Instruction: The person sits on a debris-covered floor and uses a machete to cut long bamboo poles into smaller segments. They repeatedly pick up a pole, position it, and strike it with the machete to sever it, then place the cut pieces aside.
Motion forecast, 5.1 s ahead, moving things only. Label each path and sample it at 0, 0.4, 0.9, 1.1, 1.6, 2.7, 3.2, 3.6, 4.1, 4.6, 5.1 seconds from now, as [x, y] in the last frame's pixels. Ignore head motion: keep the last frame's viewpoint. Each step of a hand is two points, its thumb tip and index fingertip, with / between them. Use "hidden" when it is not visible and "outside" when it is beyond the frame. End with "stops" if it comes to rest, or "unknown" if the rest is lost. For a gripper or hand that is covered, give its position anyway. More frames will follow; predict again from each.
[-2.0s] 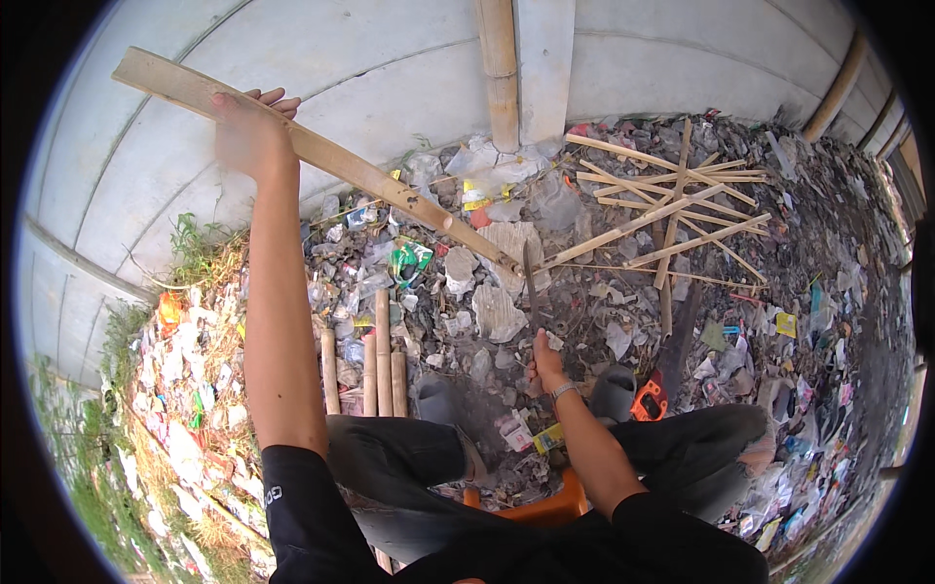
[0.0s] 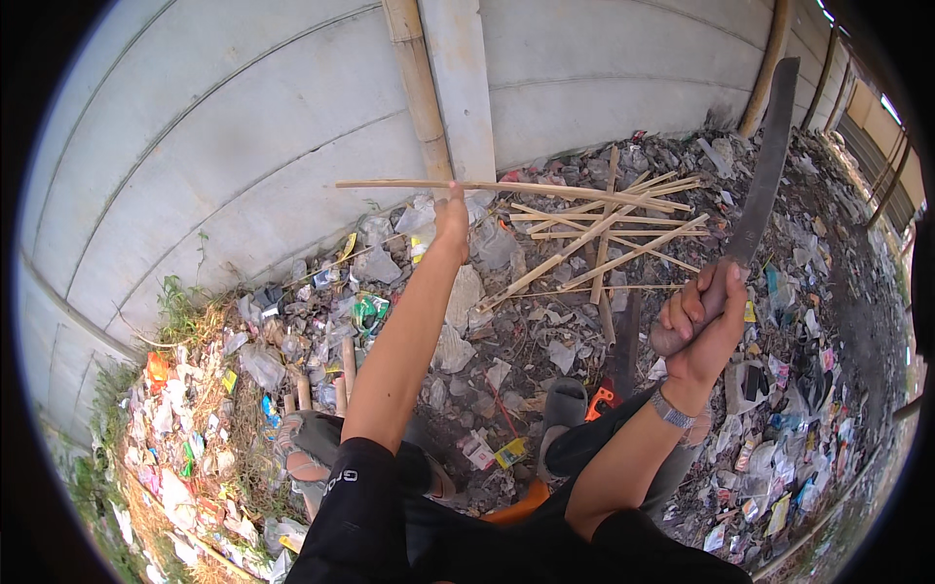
machete: [757, 204] [789, 263] [757, 239] [692, 210] [609, 194] [623, 237] [618, 247] [664, 243] [674, 254] [708, 249] [737, 277]
split bamboo strip: [504, 187] [572, 220] stops
round bamboo pole: [304, 397] [304, 397] [304, 397] [304, 397] [287, 496] [287, 523] [192, 495] [164, 409] [207, 437] [277, 364] [242, 367]
left hand: [450, 182]/[446, 196] [388, 316]/[388, 310] [387, 515]/[365, 516] [384, 511]/[368, 509] [347, 488]/[325, 484] [343, 537]/[328, 533] [235, 459]/[234, 456] [205, 395]/[176, 389] [230, 398]/[228, 409] [294, 356]/[279, 344] [269, 352]/[259, 360]
right hand: [740, 268]/[706, 285] [776, 294]/[747, 301] [747, 259]/[725, 279] [690, 243]/[670, 268] [617, 252]/[601, 283] [631, 258]/[617, 284] [619, 262]/[609, 285] [653, 270]/[638, 290] [656, 275]/[642, 296] [678, 283]/[667, 303] [704, 293]/[697, 309]

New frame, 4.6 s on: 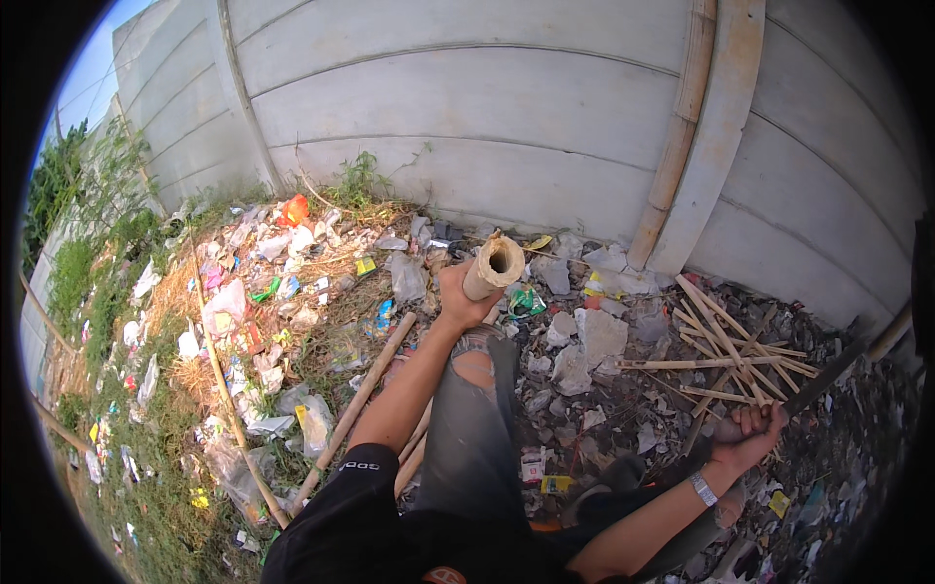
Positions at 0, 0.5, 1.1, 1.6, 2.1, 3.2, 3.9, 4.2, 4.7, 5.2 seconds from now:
machete: [811, 388] [816, 422] [779, 345] [703, 266] [633, 273] [665, 293] [659, 296] [700, 289] [656, 295] [686, 310]
round bamboo pole: [484, 279] [453, 260] [558, 198] [608, 267] [612, 269] [619, 278] [619, 286] [622, 287] stops
left hand: [501, 283]/[496, 266] [478, 266]/[466, 265] [591, 217]/[577, 218] [618, 281]/[611, 279] [620, 289]/[612, 281] [623, 300]/[624, 285] [621, 308]/[630, 288] stops
right hand: [781, 403]/[768, 414] [790, 423]/[780, 433] [731, 387]/[730, 392] [683, 386]/[705, 347] [626, 389]/[651, 355] [679, 395]/[685, 358] [661, 415]/[680, 378] [675, 423]/[704, 381] [666, 419]/[687, 382] [708, 420]/[712, 384]

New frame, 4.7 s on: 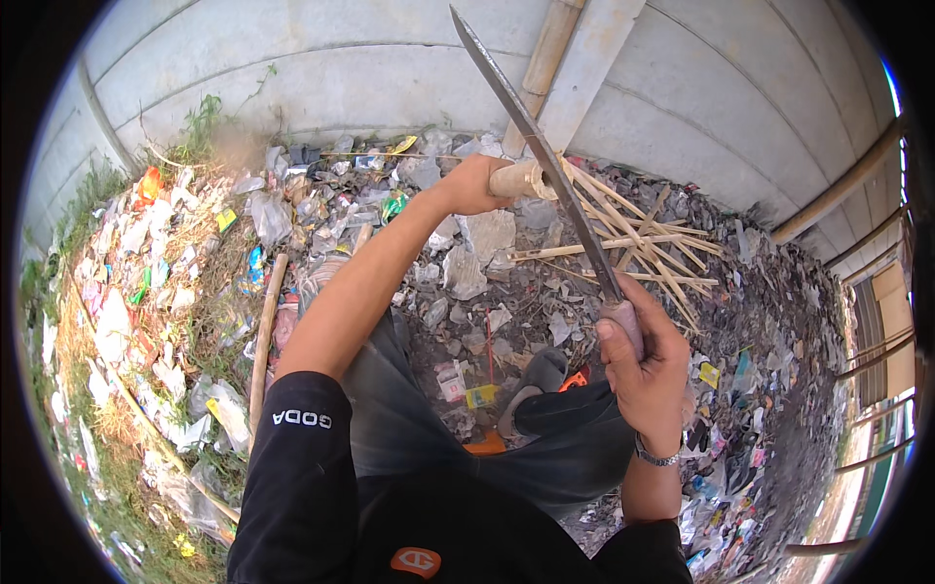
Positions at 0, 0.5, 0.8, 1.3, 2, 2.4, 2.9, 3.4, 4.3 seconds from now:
machete: [560, 182] [602, 198] [606, 183] [579, 181] [572, 200] [558, 200] [554, 192] [590, 146] [614, 42]
round bamboo pole: [507, 180] [518, 184] [522, 185] [516, 189] [513, 197] [509, 196] [508, 195] [515, 160] [514, 101]
left hand: [512, 203]/[516, 182] [513, 206]/[522, 183] [515, 206]/[523, 184] [511, 211]/[521, 188] [508, 215]/[520, 196] [505, 216]/[517, 196] [512, 214]/[520, 192] [532, 187]/[529, 165] [509, 133]/[497, 114]
right hand: [598, 330]/[614, 282] [653, 328]/[645, 282] [640, 335]/[654, 285] [645, 320]/[642, 279] [613, 350]/[623, 302] [571, 360]/[591, 306] [565, 341]/[580, 301] [611, 294]/[616, 280] [651, 108]/[651, 108]

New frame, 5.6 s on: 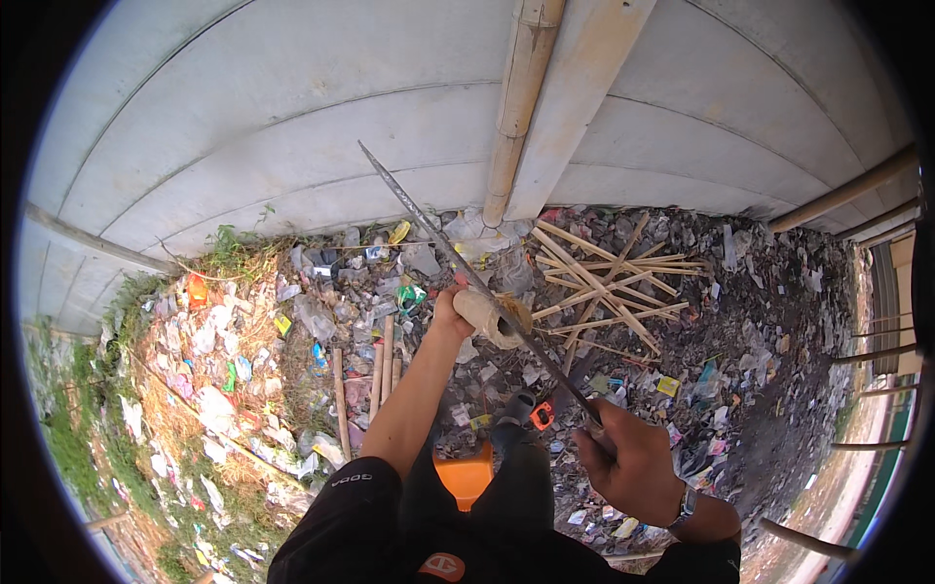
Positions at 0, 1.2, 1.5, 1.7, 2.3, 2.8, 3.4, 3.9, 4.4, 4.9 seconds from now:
machete: [489, 299] [487, 311] [531, 300] [686, 168] [470, 373] [611, 276] [572, 424] [575, 418] [558, 360] [554, 294]
round bamboo pole: [476, 310] [477, 324] [505, 294] [556, 217] [453, 359] [453, 359] [450, 358] [383, 329] [428, 305] [478, 300]
left hand: [458, 283]/[470, 281] [440, 360]/[468, 368] [489, 281]/[500, 274] [524, 233]/[543, 217] [343, 516]/[351, 511] [344, 455]/[334, 452] [399, 396]/[407, 401] [357, 345]/[358, 347] [446, 299]/[432, 293] [503, 303]/[487, 293]
right hand: [571, 441]/[587, 405] [542, 376]/[552, 364] [592, 374]/[603, 357] [777, 352]/[786, 319] [512, 389]/[526, 384] [620, 337]/[625, 345] [584, 447]/[588, 456] [585, 449]/[589, 458] [581, 419]/[588, 419] [588, 380]/[599, 345]

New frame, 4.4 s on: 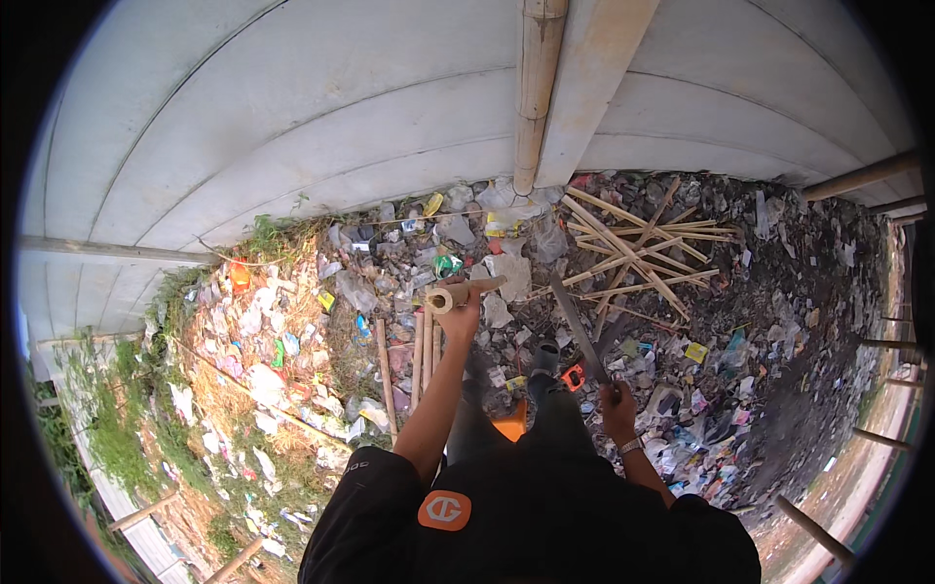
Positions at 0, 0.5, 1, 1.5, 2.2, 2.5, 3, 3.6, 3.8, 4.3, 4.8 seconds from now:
machete: [581, 336] [566, 290] [531, 304] [517, 298] [512, 293] [501, 287] [530, 248] [544, 304] [547, 273] [530, 292] [526, 290]
round bamboo pole: [459, 292] [506, 282] [513, 282] [511, 279] [508, 275] [509, 270] [509, 276] [522, 288] stops
left hand: [475, 287]/[462, 283] [528, 287]/[512, 278] [528, 294]/[520, 279] [525, 292]/[517, 276] [520, 289]/[513, 274] [519, 285]/[509, 268] [518, 352]/[484, 322] [524, 307]/[514, 285] [525, 309]/[519, 285] stops
right hand: [601, 392]/[608, 391] [598, 367]/[608, 334] [568, 364]/[567, 332] [551, 360]/[552, 327] [545, 354]/[546, 321] [552, 355]/[549, 318] [560, 322]/[564, 283] [560, 362]/[565, 327] [567, 361]/[576, 319] [554, 359]/[561, 320] [551, 359]/[558, 321]

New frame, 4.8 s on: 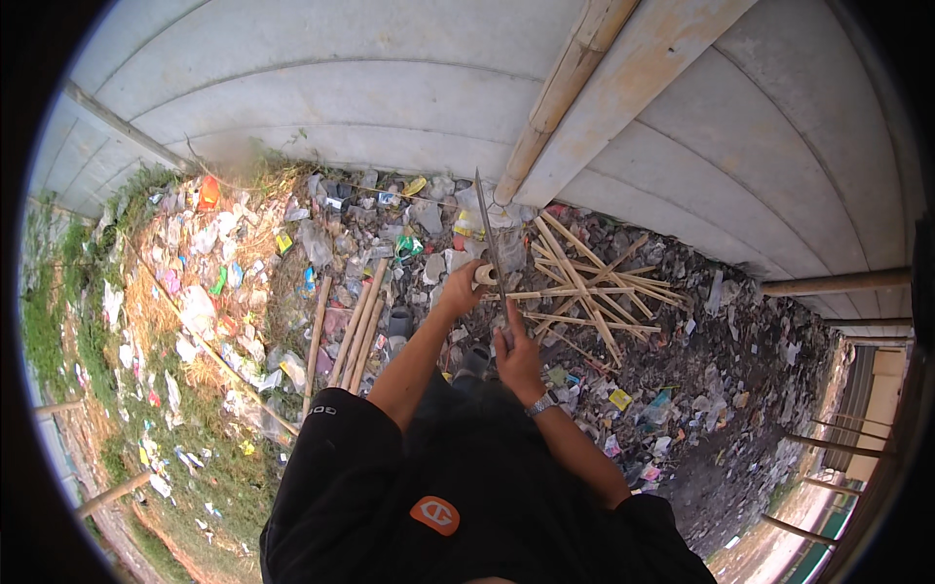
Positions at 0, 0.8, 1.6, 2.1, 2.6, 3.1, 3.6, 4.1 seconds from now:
machete: [495, 260] [514, 240] [458, 266] [606, 135] [519, 257] [579, 223] [522, 223] [515, 201]
round bamboo pole: [484, 277] [502, 267] [465, 275] [556, 201] [488, 252] [530, 248] [503, 248] [492, 237]
left hand: [486, 285]/[487, 264] [501, 283]/[501, 251] [472, 283]/[459, 252] [552, 227]/[532, 174] [396, 387]/[373, 366] [517, 270]/[510, 228] [487, 313]/[464, 274] [404, 348]/[384, 327]
right hand: [499, 331]/[515, 297] [526, 367]/[547, 312] [476, 327]/[485, 307] [665, 307]/[668, 297] [531, 312]/[544, 311] [631, 317]/[644, 315] [543, 285]/[556, 286] [523, 262]/[533, 260]

